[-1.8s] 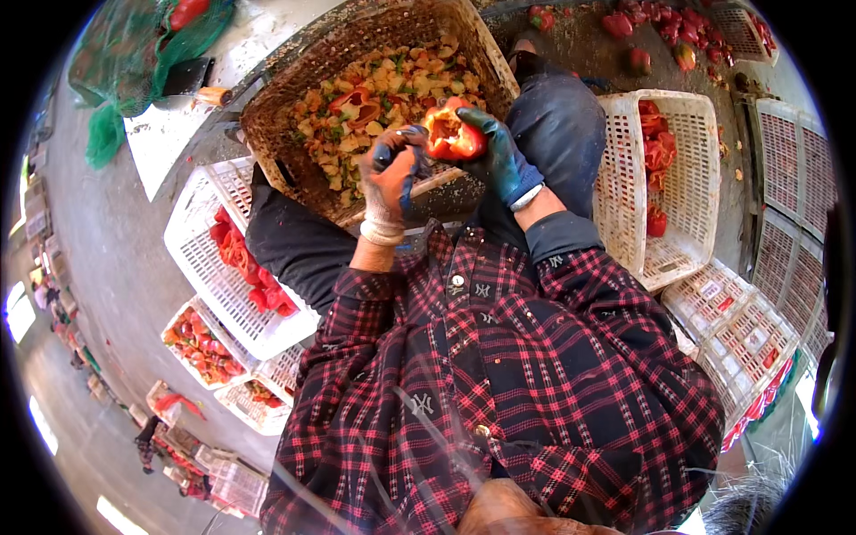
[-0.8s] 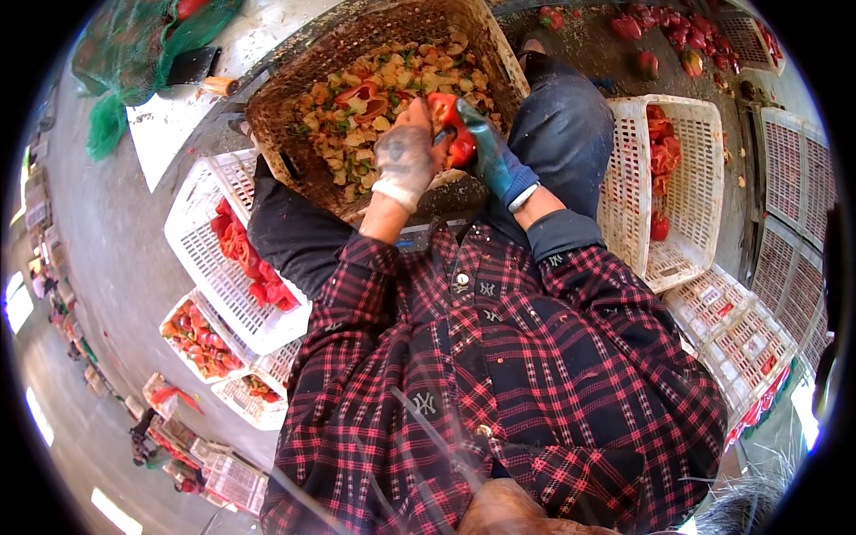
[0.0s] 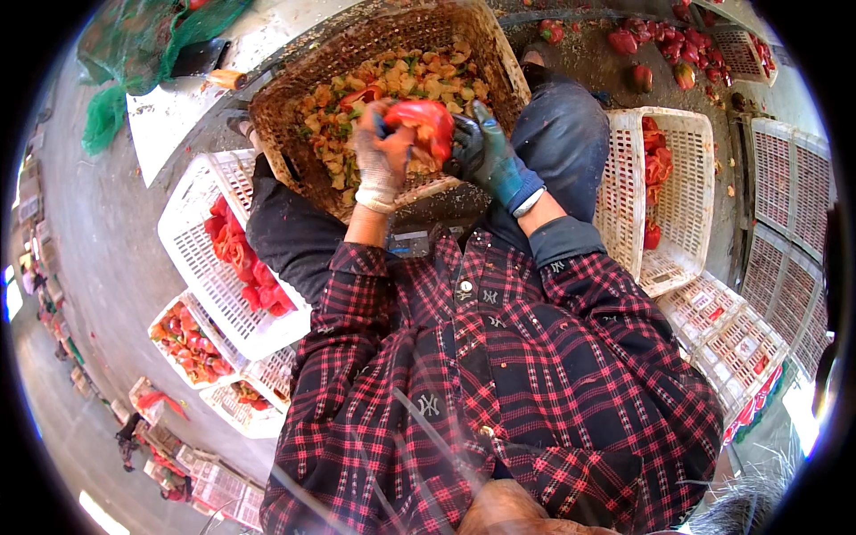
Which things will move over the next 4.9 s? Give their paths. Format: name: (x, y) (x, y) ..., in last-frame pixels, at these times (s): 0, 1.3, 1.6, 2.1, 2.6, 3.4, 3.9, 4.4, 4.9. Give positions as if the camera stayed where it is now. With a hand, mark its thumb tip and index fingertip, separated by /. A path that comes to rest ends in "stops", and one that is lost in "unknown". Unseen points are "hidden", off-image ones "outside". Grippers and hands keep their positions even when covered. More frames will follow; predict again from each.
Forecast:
torn red bell pepper: (421, 127) (425, 110) (428, 102) (420, 111) (437, 134) (441, 134) (424, 158) (425, 166) (423, 152)
left hand: (403, 116)/(396, 106) (411, 118)/(408, 107) (404, 117)/(395, 107) (418, 103)/(422, 114) (445, 130)/(453, 133) (423, 130)/(413, 98) (407, 162)/(415, 129) (415, 151)/(414, 127) (395, 133)/(403, 123)
right hand: (476, 99)/(442, 115) (443, 121)/(434, 115) (448, 119)/(444, 109) (430, 129)/(432, 110) (457, 111)/(429, 115) (452, 109)/(427, 111) (431, 154)/(430, 139) (431, 148)/(431, 140) (446, 186)/(437, 171)

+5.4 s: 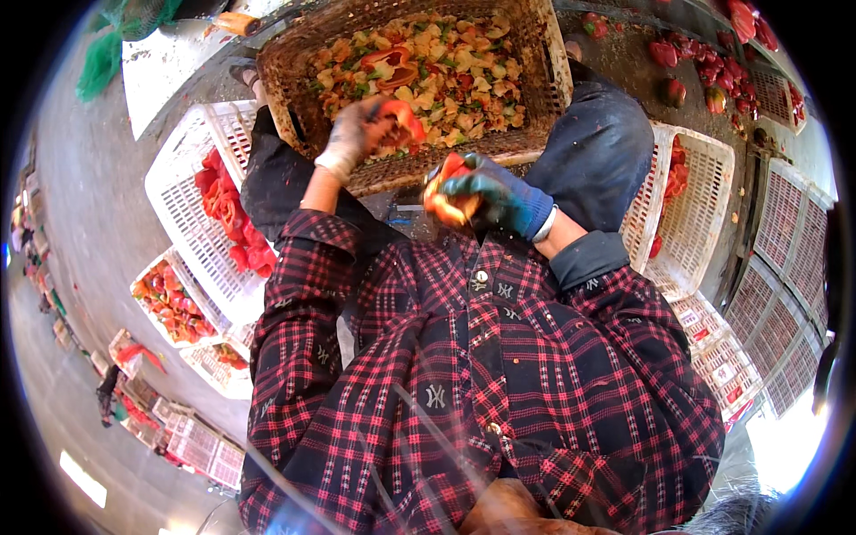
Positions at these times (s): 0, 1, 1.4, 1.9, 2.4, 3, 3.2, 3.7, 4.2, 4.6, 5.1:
torn red bell pepper: (448, 187) (446, 120) (436, 113) (409, 72) (479, 126) (419, 88) (437, 136) (687, 135) hidden hidden hidden
left hand: (387, 118)/(391, 103) (399, 117)/(407, 96) (415, 109)/(428, 101) (414, 63)/(417, 56) (504, 96)/(509, 71) (408, 112)/(421, 99) (413, 124)/(419, 122) (458, 7)/outside outside outside outside
right hand: (448, 181)/(434, 173) (470, 116)/(460, 93) (465, 113)/(450, 108) (458, 155)/(455, 146) (479, 104)/(463, 97) (492, 94)/(466, 97) (471, 110)/(450, 108) (692, 142)/(697, 122) (583, 8)/outside outside outside

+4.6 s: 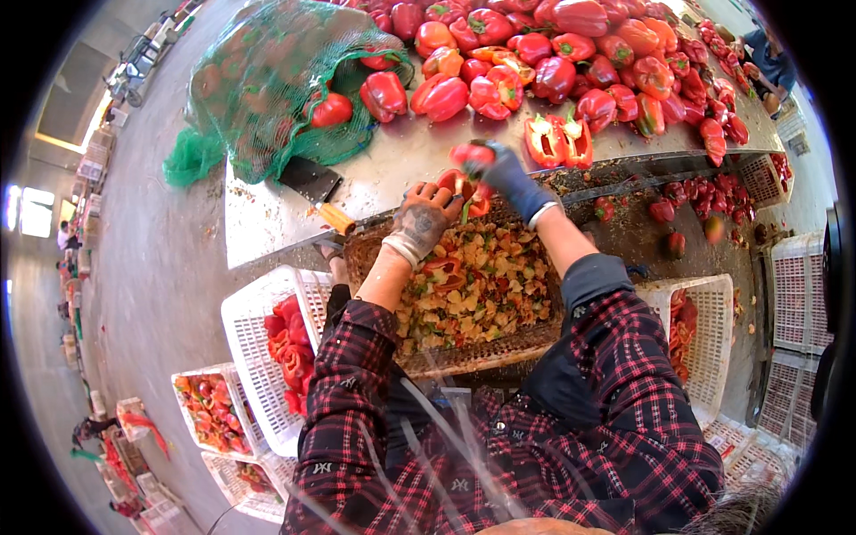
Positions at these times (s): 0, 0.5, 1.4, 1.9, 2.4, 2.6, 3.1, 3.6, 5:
red bell pepper half with stem: (464, 194) (515, 214) (518, 280) (508, 301) (505, 312) (512, 302) (400, 193) (511, 288) hidden
red bell pepper half with stem: (472, 156) (394, 154) (394, 154) (394, 154) (394, 154) (394, 154) (394, 154) (394, 154) (403, 166)
left hand: (441, 217)/(455, 203) (484, 216)/(481, 190) (476, 281)/(470, 256) (496, 273)/(495, 262) (489, 312)/(498, 295) (494, 309)/(494, 288) (383, 199)/(384, 192) (499, 317)/(496, 287) (415, 161)/(403, 154)
right hand: (469, 161)/(466, 144) (546, 201)/(519, 192) (543, 262)/(519, 253) (526, 276)/(506, 272) (519, 284)/(499, 286) (527, 275)/(507, 278) (512, 274)/(492, 272) (525, 265)/(499, 265) (682, 284)/(675, 262)

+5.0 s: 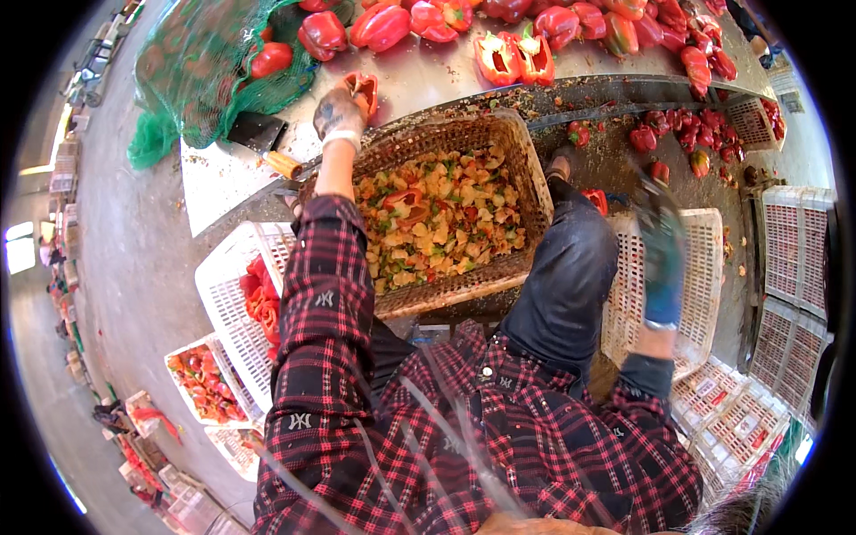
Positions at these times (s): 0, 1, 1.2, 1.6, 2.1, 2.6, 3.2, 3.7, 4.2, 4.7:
red bell pepper half with stem: (358, 94) (469, 220) (442, 216) (482, 223) (700, 248) hidden hidden hidden hidden hidden
cut red bell pepper half: (498, 59) (498, 59) (498, 59) (498, 59) (498, 59) (485, 78) (492, 196) (495, 217) (507, 215) (476, 230)
cut red bell pepper half: (535, 59) (535, 59) (535, 59) (535, 59) (535, 59) (524, 86) hidden hidden hidden (482, 209)
left hand: (371, 88)/(359, 82) (474, 251)/(474, 215) (433, 207)/(444, 198) (470, 199)/(467, 184) (582, 124)/(583, 96) (475, 75)/(476, 68) (483, 197)/(479, 185) (500, 206)/(501, 206) (469, 226)/(454, 201) (451, 209)/(448, 213)
right hand: (670, 216)/(663, 193) (489, 205)/(462, 207) (501, 201)/(468, 206) (503, 221)/(498, 207) (709, 260)/(715, 250) (624, 156)/(609, 144) (512, 181)/(488, 174) (507, 194)/(488, 193) (527, 193)/(510, 190) (497, 210)/(482, 209)

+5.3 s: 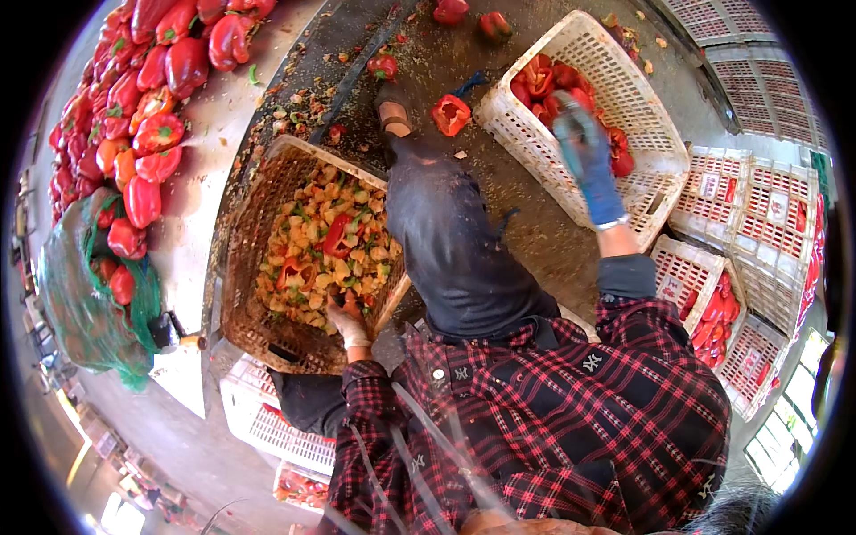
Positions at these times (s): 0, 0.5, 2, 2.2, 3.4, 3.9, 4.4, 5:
cut red bell pepper half: (338, 234) (338, 234) (338, 234) (338, 234) (343, 252) (368, 240) (367, 245) (393, 260)
hollow red bell pepper: (451, 115) (468, 125) (365, 256) (572, 137) hidden hidden hidden hidden
left hand: (342, 289)/(340, 280) (376, 302)/(368, 292) (300, 280)/(299, 262) (320, 246)/(312, 248) (390, 298)/(348, 274) (385, 272)/(361, 253) (314, 274)/(299, 268) (373, 266)/(365, 255)
right hand: (551, 127)/(554, 103) (471, 145)/(468, 130) (371, 271)/(360, 243) (583, 162)/(580, 133) (352, 258)/(342, 256) (364, 227)/(352, 233) (356, 238)/(344, 235) (361, 251)/(352, 254)

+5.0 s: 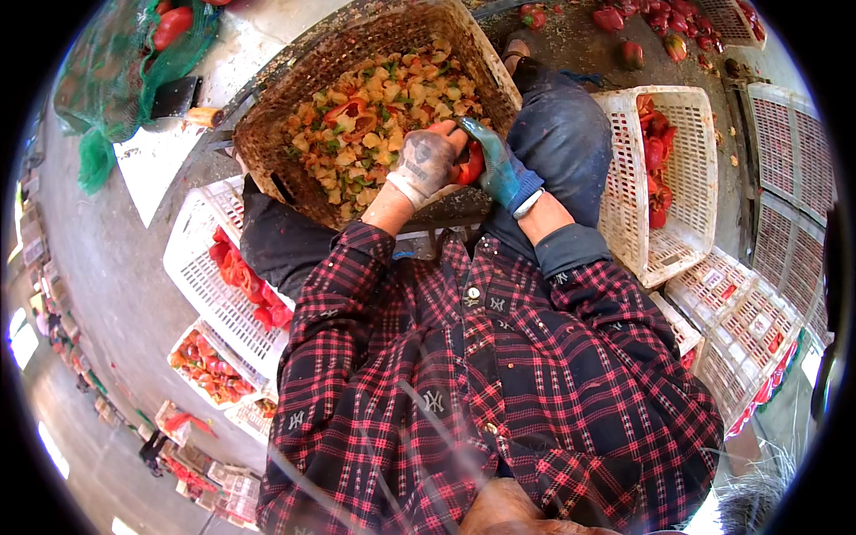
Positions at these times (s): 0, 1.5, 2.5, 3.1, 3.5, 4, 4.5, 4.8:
cut red bell pepper half: (467, 160) (438, 154) (693, 120) hidden hidden hidden hidden hidden
red pepper piece with green stem: (348, 112) (348, 112) (344, 114) (438, 129) (455, 129) (456, 149) (446, 169) (456, 178)
left hand: (455, 150)/(457, 135) (402, 128)/(396, 126) (343, 120)/(335, 112) (426, 138)/(428, 138) (458, 169)/(448, 132) (435, 131)/(437, 133) (430, 183)/(448, 155) (440, 187)/(458, 156)
right hand: (466, 124)/(446, 126) (442, 136)/(439, 128) (710, 127)/(723, 112) (447, 127)/(441, 116) (472, 115)/(450, 113) (469, 130)/(448, 123) (458, 134)/(431, 138) (462, 139)/(440, 146)

